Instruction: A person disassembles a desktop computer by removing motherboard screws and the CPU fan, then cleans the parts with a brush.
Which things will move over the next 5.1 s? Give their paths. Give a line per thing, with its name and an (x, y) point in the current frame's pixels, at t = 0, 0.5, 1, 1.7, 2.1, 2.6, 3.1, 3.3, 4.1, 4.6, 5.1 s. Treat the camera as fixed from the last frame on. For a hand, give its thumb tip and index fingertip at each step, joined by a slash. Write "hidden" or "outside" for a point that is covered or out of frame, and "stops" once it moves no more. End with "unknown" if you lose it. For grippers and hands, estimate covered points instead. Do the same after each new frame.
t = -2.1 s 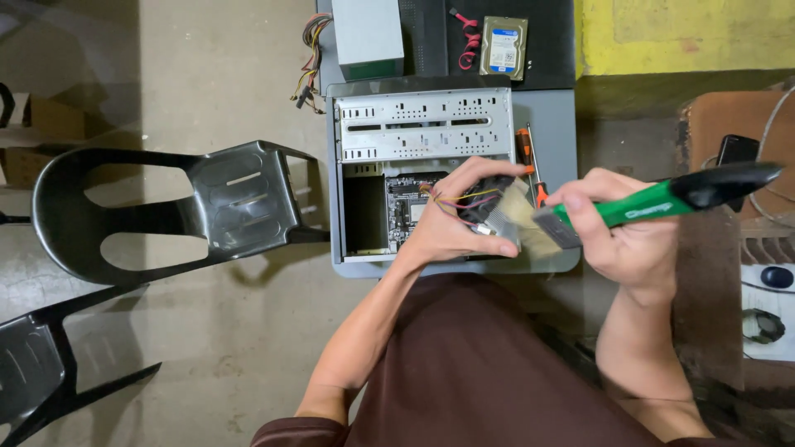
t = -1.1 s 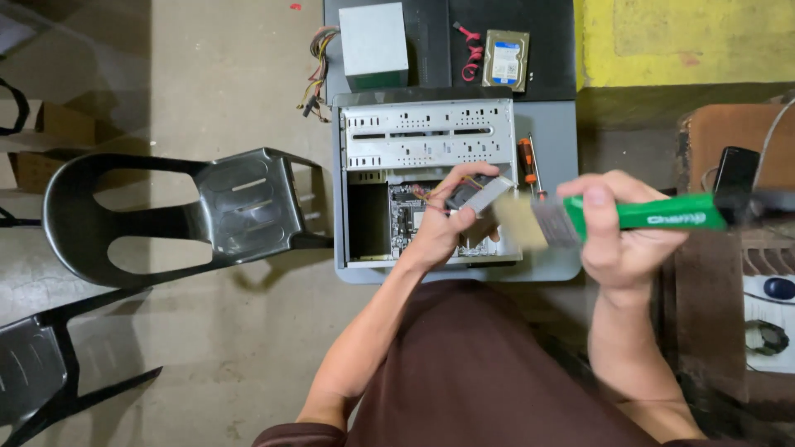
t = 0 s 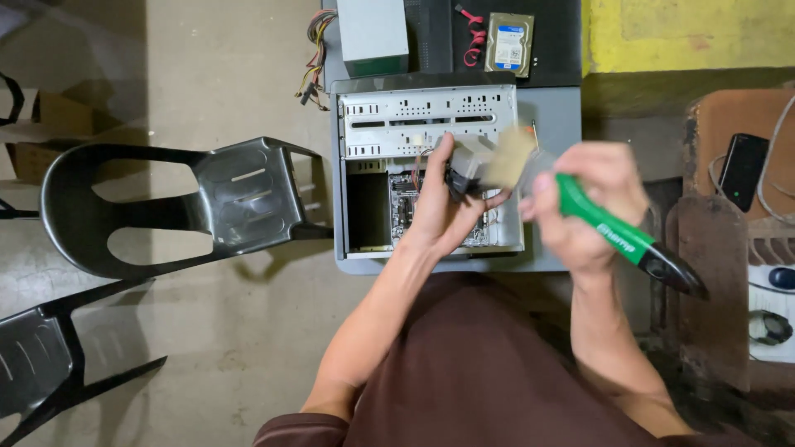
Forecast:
green-handled paintbrush: (581, 209) (588, 234) (597, 240) (644, 194) (633, 144) (595, 138) (624, 106) (611, 142) (661, 165) (649, 186) (668, 217)
CPU fan with heatsink: (470, 166) (473, 176) (483, 180) (481, 179) (476, 171) (476, 173) (473, 168) (460, 169) (464, 196) (451, 197) (476, 188)
left hand: (449, 135)/(485, 142) (457, 140)/(500, 148) (457, 144)/(502, 151) (456, 153)/(466, 154) (450, 150)/(457, 153) (457, 155)/(457, 151) (440, 148)/(458, 136) (425, 138)/(462, 118) (442, 167)/(479, 153) (437, 165)/(470, 149) (456, 158)/(487, 146)
right hand: (545, 176)/(564, 167) (544, 196)/(548, 199) (547, 228)/(550, 216) (557, 170)/(570, 169) (567, 156)/(561, 151) (525, 168)/(528, 143) (563, 132)/(545, 124) (545, 136)/(559, 130) (595, 142)/(580, 145) (580, 160)/(565, 177) (635, 182)/(617, 174)

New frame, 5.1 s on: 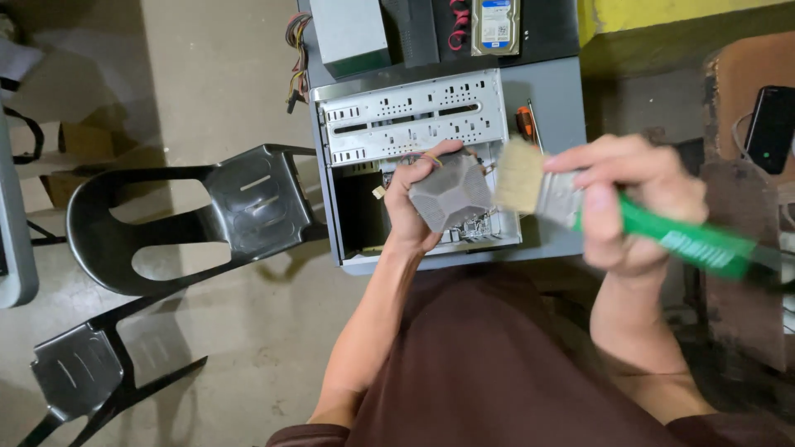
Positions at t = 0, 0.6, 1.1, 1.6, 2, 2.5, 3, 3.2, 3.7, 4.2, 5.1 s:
green-handled paintbrush: (634, 220) (606, 267) (612, 301) (616, 311) (578, 301) (532, 331) (525, 294) (498, 274) (598, 202) (623, 244) outside
CPU fan with heatsink: (451, 191) (455, 204) (470, 214) (486, 221) (489, 216) (472, 208) (469, 198) (462, 193) (427, 176) (438, 107) (495, 5)
left hand: (425, 163)/(458, 146) (424, 192)/(455, 162) (438, 203)/(475, 181) (444, 192)/(493, 178) (447, 188)/(492, 173) (429, 177)/(476, 158) (428, 174)/(468, 148) (422, 171)/(460, 145) (389, 150)/(426, 141) (445, 81)/(460, 69) (500, 18)/outside
right hand: (593, 185)/(580, 174) (538, 236)/(530, 237) (549, 272)/(537, 257) (598, 309)/(572, 290) (511, 274)/(511, 269) (466, 306)/(482, 315) (453, 270)/(464, 278) (444, 258)/(449, 263) (541, 210)/(534, 199) (580, 237)/(577, 229) outside

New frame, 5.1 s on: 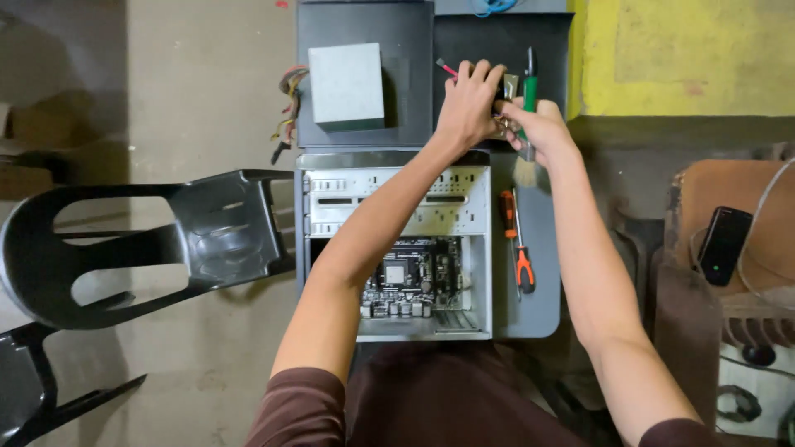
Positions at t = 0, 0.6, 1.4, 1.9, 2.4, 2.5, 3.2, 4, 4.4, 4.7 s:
green-handled paintbrush: (529, 112) (587, 105) (587, 111) (549, 294) hidden hidden hidden hidden hidden hidden
CPU fan with heatsink: (497, 106) (550, 96) (555, 109) stops
large orange and black screwdriver: (520, 248) (520, 248) (520, 248) (520, 248) (520, 248) (520, 248) (540, 249) (396, 295) (378, 253) (387, 257)
left hand: (501, 121)/(503, 69) (432, 121)/(432, 111) (352, 204)/(359, 198) (353, 287)/(360, 284) (421, 350)/(417, 339) (422, 347)/(419, 337) (415, 322)/(415, 317) (372, 270)/(377, 245) (385, 242)/(378, 232) (380, 243)/(375, 233)
right hand: (500, 106)/(511, 110) (560, 101)/(566, 100) (572, 92)/(593, 108) (538, 258)/(536, 278) (494, 279)/(491, 272) (494, 277)/(495, 277) (538, 259)/(541, 262) (380, 285)/(399, 282) (366, 250)/(382, 244) (377, 258)/(388, 254)

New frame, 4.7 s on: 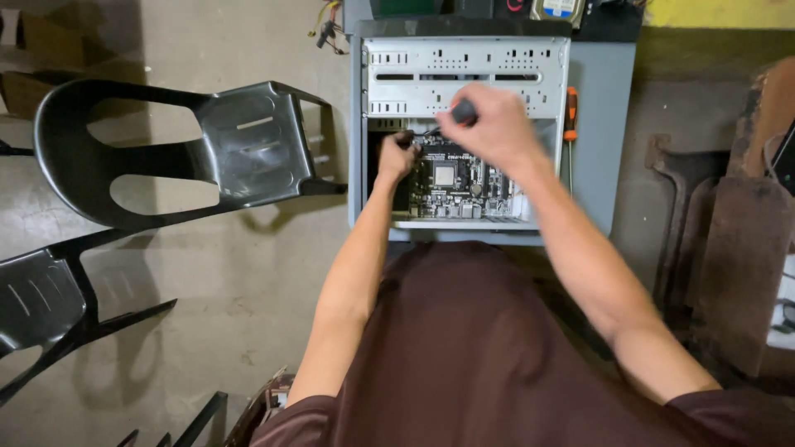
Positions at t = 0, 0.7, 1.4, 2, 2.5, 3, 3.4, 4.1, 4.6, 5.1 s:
large orange and black screwdriver: (452, 119) (700, 241) (579, 164) (572, 169) stops
left hand: (420, 147)/(413, 138) (512, 183)/(520, 174) (371, 157)/(341, 130) (369, 162)/(350, 146) (364, 165)/(347, 151) (475, 188)/(480, 149) (483, 176)/(499, 154) (481, 193)/(496, 150) (474, 196)/(499, 152) (474, 180)/(479, 151)
right hand: (442, 121)/(454, 117) (740, 235)/(739, 247) (563, 188)/(589, 184) (497, 165)/(500, 175) (512, 180)/(513, 181) (511, 173)/(514, 173) (499, 154)/(507, 169) (499, 152)/(513, 162) (505, 166)/(508, 164) (597, 203)/(602, 200)

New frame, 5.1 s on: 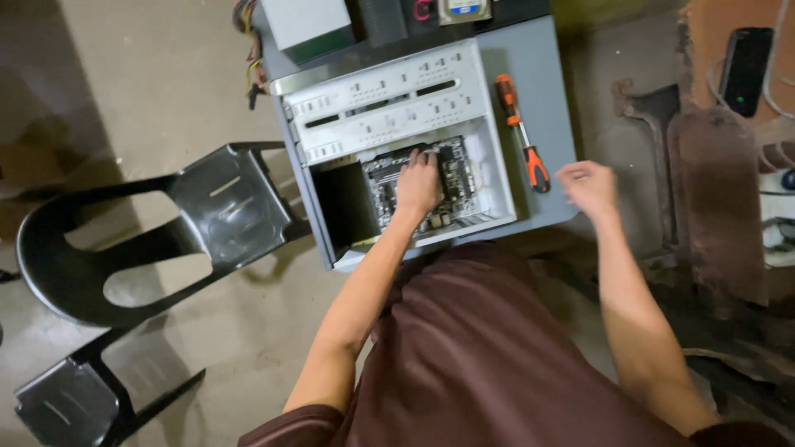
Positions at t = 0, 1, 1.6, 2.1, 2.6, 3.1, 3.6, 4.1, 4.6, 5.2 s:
large orange and black screwdriver: (529, 149) (657, 139) (499, 140) (649, 145) (441, 176) (368, 157) (365, 155) (360, 161) (342, 158) hidden
left hand: (435, 184)/(432, 155) (415, 168)/(414, 160) (375, 190)/(379, 178) (419, 186)/(422, 175) (350, 189)/(357, 176) (377, 170)/(369, 162) (378, 169)/(370, 157) (377, 171)/(370, 159) (373, 171)/(367, 165) (377, 170)/(373, 164)
right hand: (559, 175)/(564, 169) (701, 167)/(700, 134) (514, 126)/(521, 126) (711, 97)/(663, 124) (448, 167)/(453, 158) (356, 155)/(372, 150) (357, 153)/(369, 149) (352, 165)/(360, 157) (329, 166)/(350, 153) (340, 176)/(333, 160)

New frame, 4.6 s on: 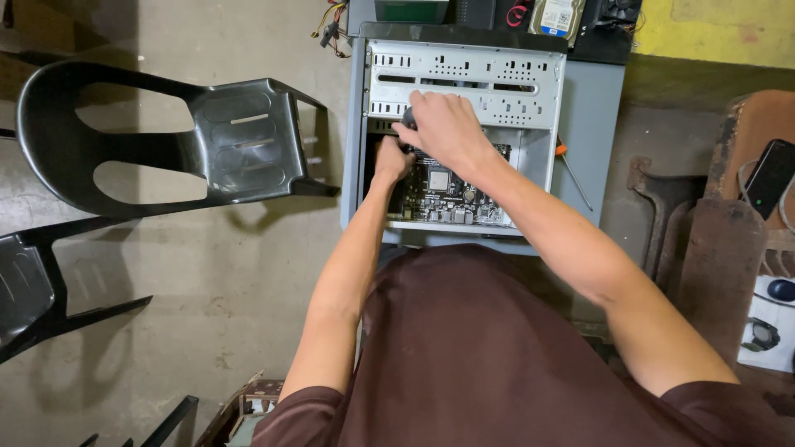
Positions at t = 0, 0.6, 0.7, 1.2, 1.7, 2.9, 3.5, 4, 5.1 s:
large orange and black screwdriver: (409, 122) hidden hidden hidden hidden (427, 130) (510, 139) (614, 165) (543, 197)
left hand: (410, 154)/(406, 146) (417, 153)/(415, 146) (416, 152)/(414, 146) (413, 147)/(412, 149) (413, 140)/(407, 147) (410, 143)/(410, 145) (401, 148)/(413, 142) (491, 157)/(498, 160) (593, 240)/(611, 222)
right hand: (398, 123)/(420, 119) (400, 138)/(399, 121) (410, 141)/(404, 134) (401, 134)/(409, 128) (412, 128)/(412, 120) (436, 135)/(441, 130) (529, 150)/(528, 134) (648, 177)/(654, 156) (550, 230)/(558, 222)

